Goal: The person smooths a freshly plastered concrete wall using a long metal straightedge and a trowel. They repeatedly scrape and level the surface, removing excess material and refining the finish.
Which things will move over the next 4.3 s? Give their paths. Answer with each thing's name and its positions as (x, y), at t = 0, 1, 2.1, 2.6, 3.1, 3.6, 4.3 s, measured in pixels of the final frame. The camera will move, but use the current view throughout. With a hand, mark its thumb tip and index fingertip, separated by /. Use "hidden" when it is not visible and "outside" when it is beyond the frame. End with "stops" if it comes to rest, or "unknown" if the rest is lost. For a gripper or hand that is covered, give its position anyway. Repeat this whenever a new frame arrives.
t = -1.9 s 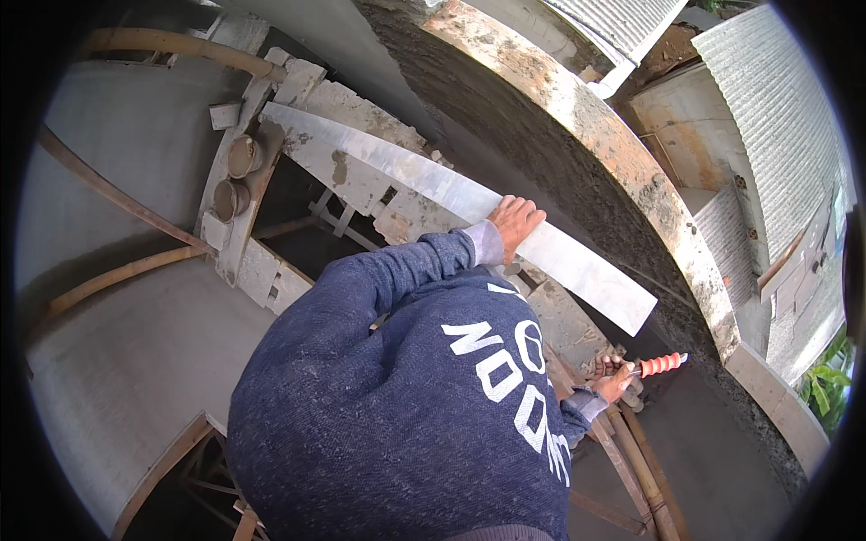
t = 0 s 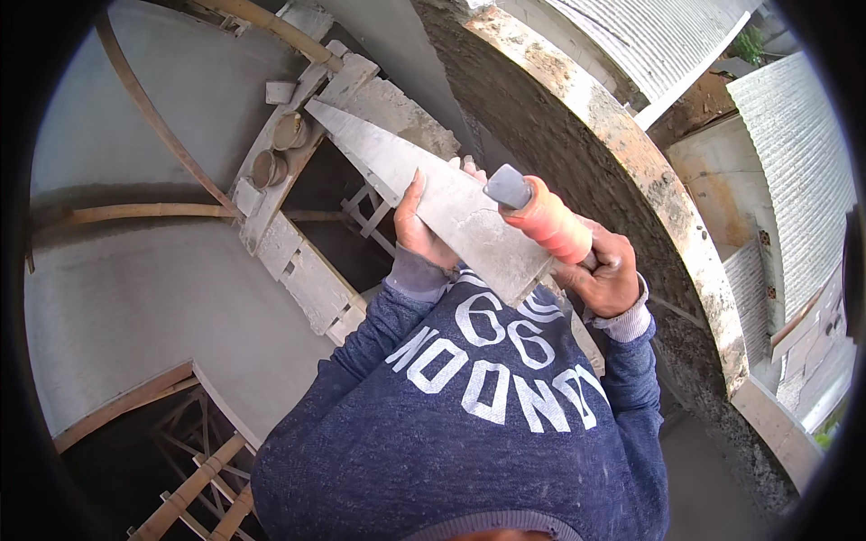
long hollow aluminum straightedge: (422, 185) (480, 179) (474, 170) (469, 151) (454, 129) (454, 133) (452, 142)
steel chisel with orange grip: (552, 225) (658, 285) (601, 270) (683, 277) (696, 304) (637, 253) (728, 302)
left hand: (414, 172)/(457, 159) (534, 209)/(541, 190) (522, 197)/(536, 180) (486, 154)/(511, 139) (434, 119)/(466, 97) (436, 125)/(465, 103) (437, 128)/(465, 110)
right hand: (552, 266)/(558, 222) (654, 334)/(661, 325) (624, 315)/(640, 315) (654, 303)/(638, 293) (635, 311)/(629, 288) (638, 306)/(609, 292) (698, 320)/(675, 303)

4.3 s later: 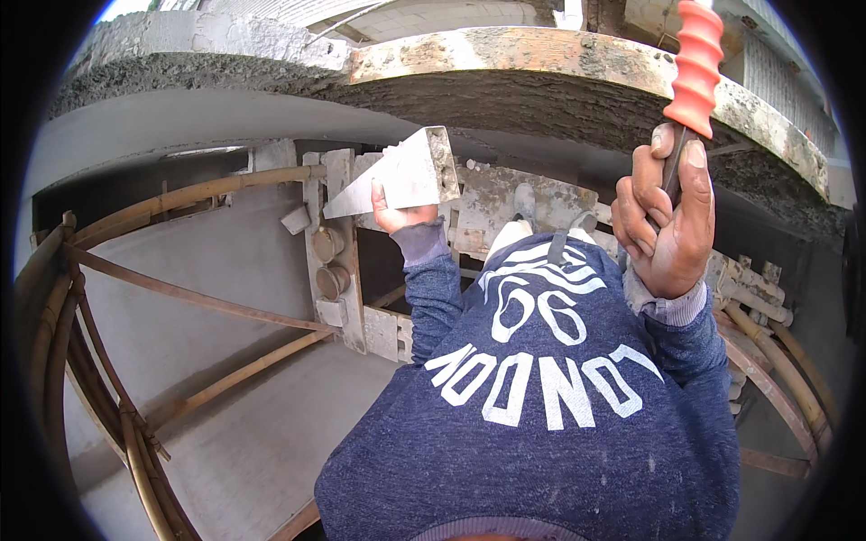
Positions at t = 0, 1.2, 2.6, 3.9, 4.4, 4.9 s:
long hollow aluminum straightedge: (395, 179) (388, 174) (404, 169) (394, 179) (369, 203) (364, 239)
steel chisel with orange grip: (689, 101) (618, 110) (747, 164) (710, 129) (643, 141) (549, 190)
left hand: (373, 180)/(386, 148) (365, 174)/(377, 148) (384, 167)/(395, 141) (370, 183)/(387, 153) (342, 197)/(355, 173) (342, 222)/(350, 198)
right hand: (673, 154)/(632, 158) (642, 163)/(603, 176) (691, 199)/(654, 197) (671, 139)/(635, 160) (632, 175)/(594, 187) (587, 223)/(583, 188)

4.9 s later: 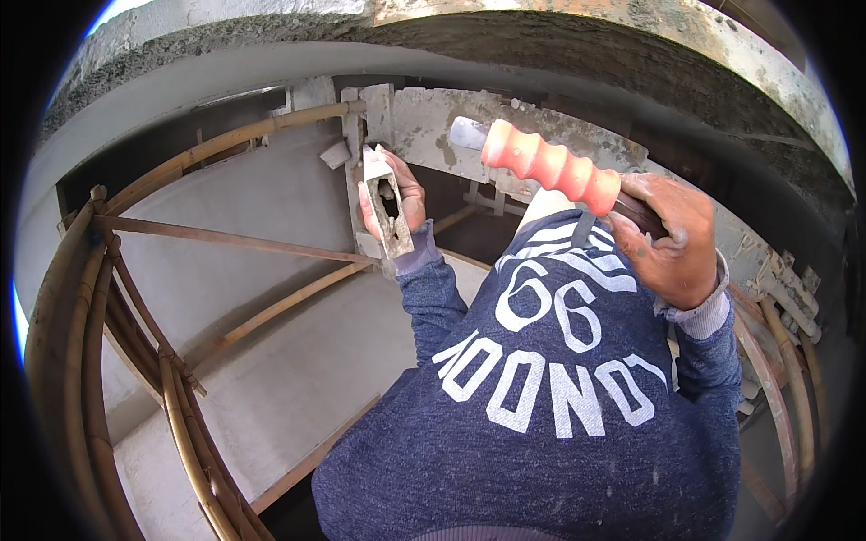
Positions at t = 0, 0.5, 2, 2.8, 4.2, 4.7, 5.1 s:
long hollow aluminum straightedge: (383, 196) (397, 183) (403, 174) (365, 153) (375, 147) (375, 150) (378, 137)
steel chisel with orange grip: (568, 176) (673, 155) (746, 58) (616, 174) (556, 176) (458, 266) (326, 225)
left hand: (360, 180)/(368, 154) (373, 180)/(383, 146) (387, 178)/(398, 138) (341, 161)/(349, 131) (347, 155)/(358, 116) (350, 154)/(364, 114) (354, 145)/(368, 107)
right hand: (610, 223)/(610, 179) (631, 228)/(619, 107) (732, 57)/(744, 63) (628, 205)/(610, 144) (669, 143)/(556, 78) (803, 439)/(598, 383) (571, 45)/(357, 232)

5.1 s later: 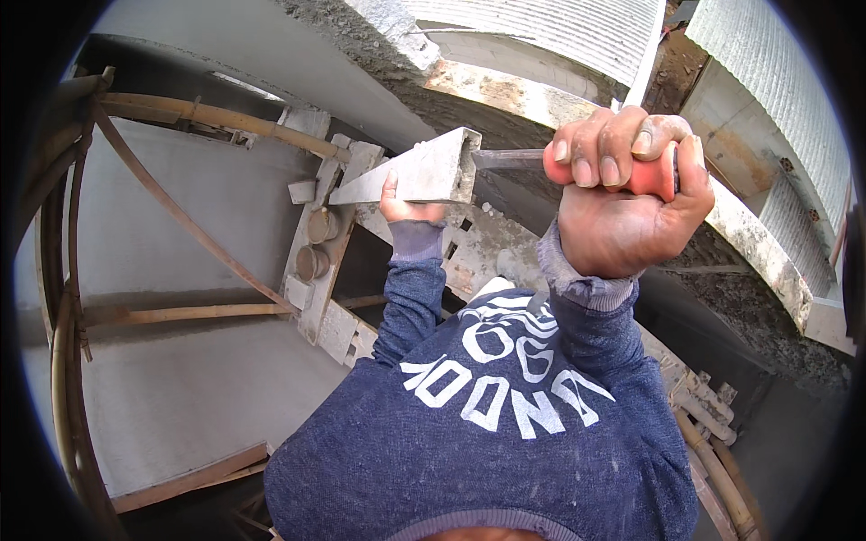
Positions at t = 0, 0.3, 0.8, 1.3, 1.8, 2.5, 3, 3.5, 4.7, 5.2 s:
long hollow aluminum straightedge: (409, 174) (418, 162) (416, 152) (427, 157) (400, 148) (353, 151) (369, 162) (373, 151) (416, 182) (437, 188)
steel chisel with orange grip: (582, 162) (628, 173) (595, 142) (582, 142) (666, 178) (576, 124) (637, 150) (664, 149) (530, 157) (565, 190)
left hand: (388, 170)/(412, 146) (392, 161)/(413, 137) (397, 151)/(413, 134) (403, 152)/(421, 133) (368, 155)/(388, 132) (342, 158)/(356, 133) (345, 163)/(364, 136) (346, 160)/(361, 135) (402, 173)/(415, 159) (433, 175)/(452, 161)
right hand: (714, 151)/(659, 162) (751, 191)/(706, 201) (701, 152)/(655, 148) (656, 124)/(617, 132) (751, 203)/(712, 193) (685, 118)/(643, 98) (754, 163)/(716, 156) (762, 167)/(724, 152) (629, 157)/(592, 155) (582, 217)/(571, 171)

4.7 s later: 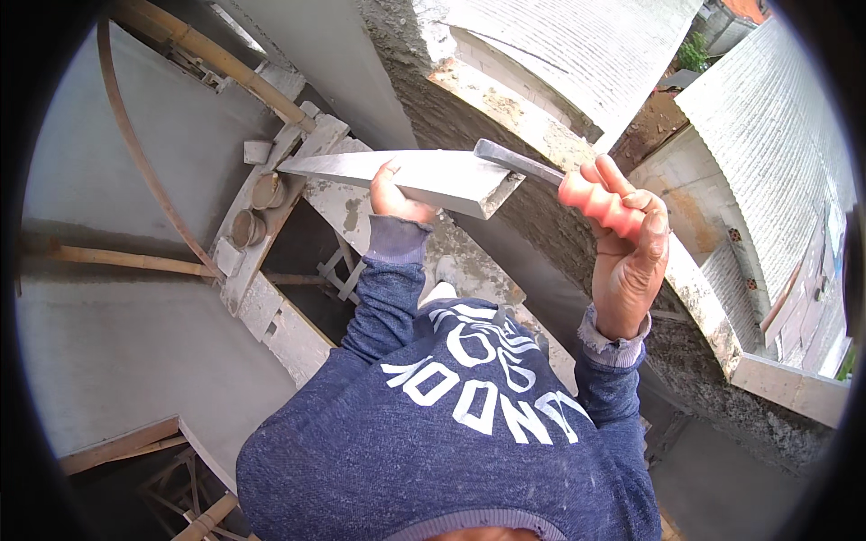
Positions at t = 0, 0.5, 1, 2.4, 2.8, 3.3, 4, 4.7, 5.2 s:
long hollow aluminum straightedge: (406, 172) (424, 183) (437, 190) (372, 137) (384, 111) (368, 118) (428, 194) stops
steel chisel with orange grip: (571, 187) (582, 222) (596, 246) (581, 243) (569, 220) (546, 207) (758, 117) (586, 223) (579, 201)
left hand: (394, 159)/(411, 148) (425, 170)/(447, 160) (452, 191)/(474, 184) (344, 133)/(365, 114) (351, 116)/(382, 98) (336, 121)/(373, 99) (447, 192)/(467, 184) (460, 200)/(478, 191) (460, 193)/(477, 184)
right hand: (662, 216)/(624, 202) (595, 251)/(587, 207) (634, 259)/(637, 226) (590, 232)/(570, 225) (563, 220)/(539, 220) (527, 218)/(513, 205) (689, 136)/(685, 90) (609, 240)/(612, 219) (603, 218)/(607, 195)

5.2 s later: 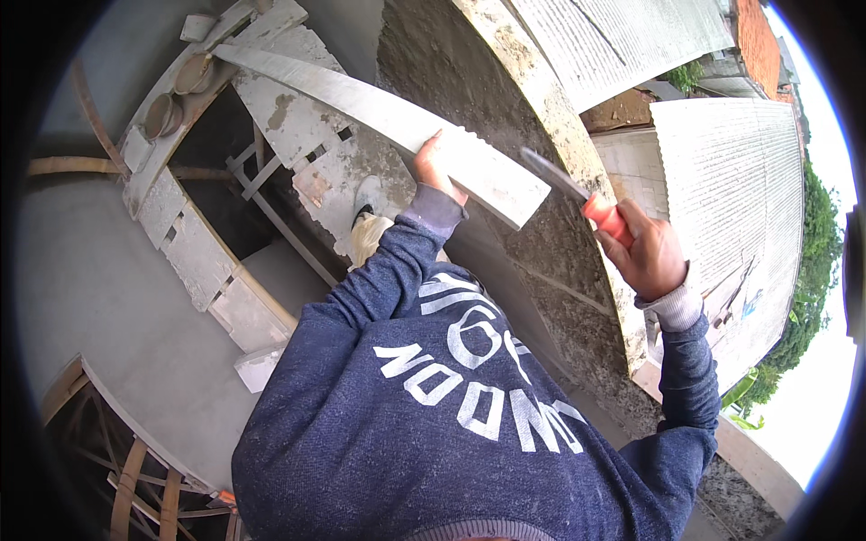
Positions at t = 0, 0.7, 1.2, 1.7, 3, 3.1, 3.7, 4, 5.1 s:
long hollow aluminum straightedge: (392, 118) (401, 119) (401, 116) (392, 71) (387, 44) (393, 42) (408, 33) (409, 26) (410, 26)
steel chisel with orange grip: (590, 203) (612, 227) (566, 244) (596, 236) (533, 201) (505, 203) (454, 222) (435, 191) (488, 127)
left hand: (437, 129)/(458, 125) (436, 131)/(459, 128) (442, 128)/(463, 126) (373, 49)/(410, 44) (399, 22)/(424, 24) (405, 18)/(430, 20) (430, 12)/(458, 13) (425, 4)/(457, 7) (416, 9)/(447, 10)
right hand: (610, 231)/(622, 212) (620, 257)/(627, 247) (587, 273)/(599, 262) (574, 266)/(582, 238) (507, 225)/(539, 204) (491, 223)/(526, 203) (461, 181)/(494, 179) (446, 168)/(485, 149) (492, 132)/(504, 117)

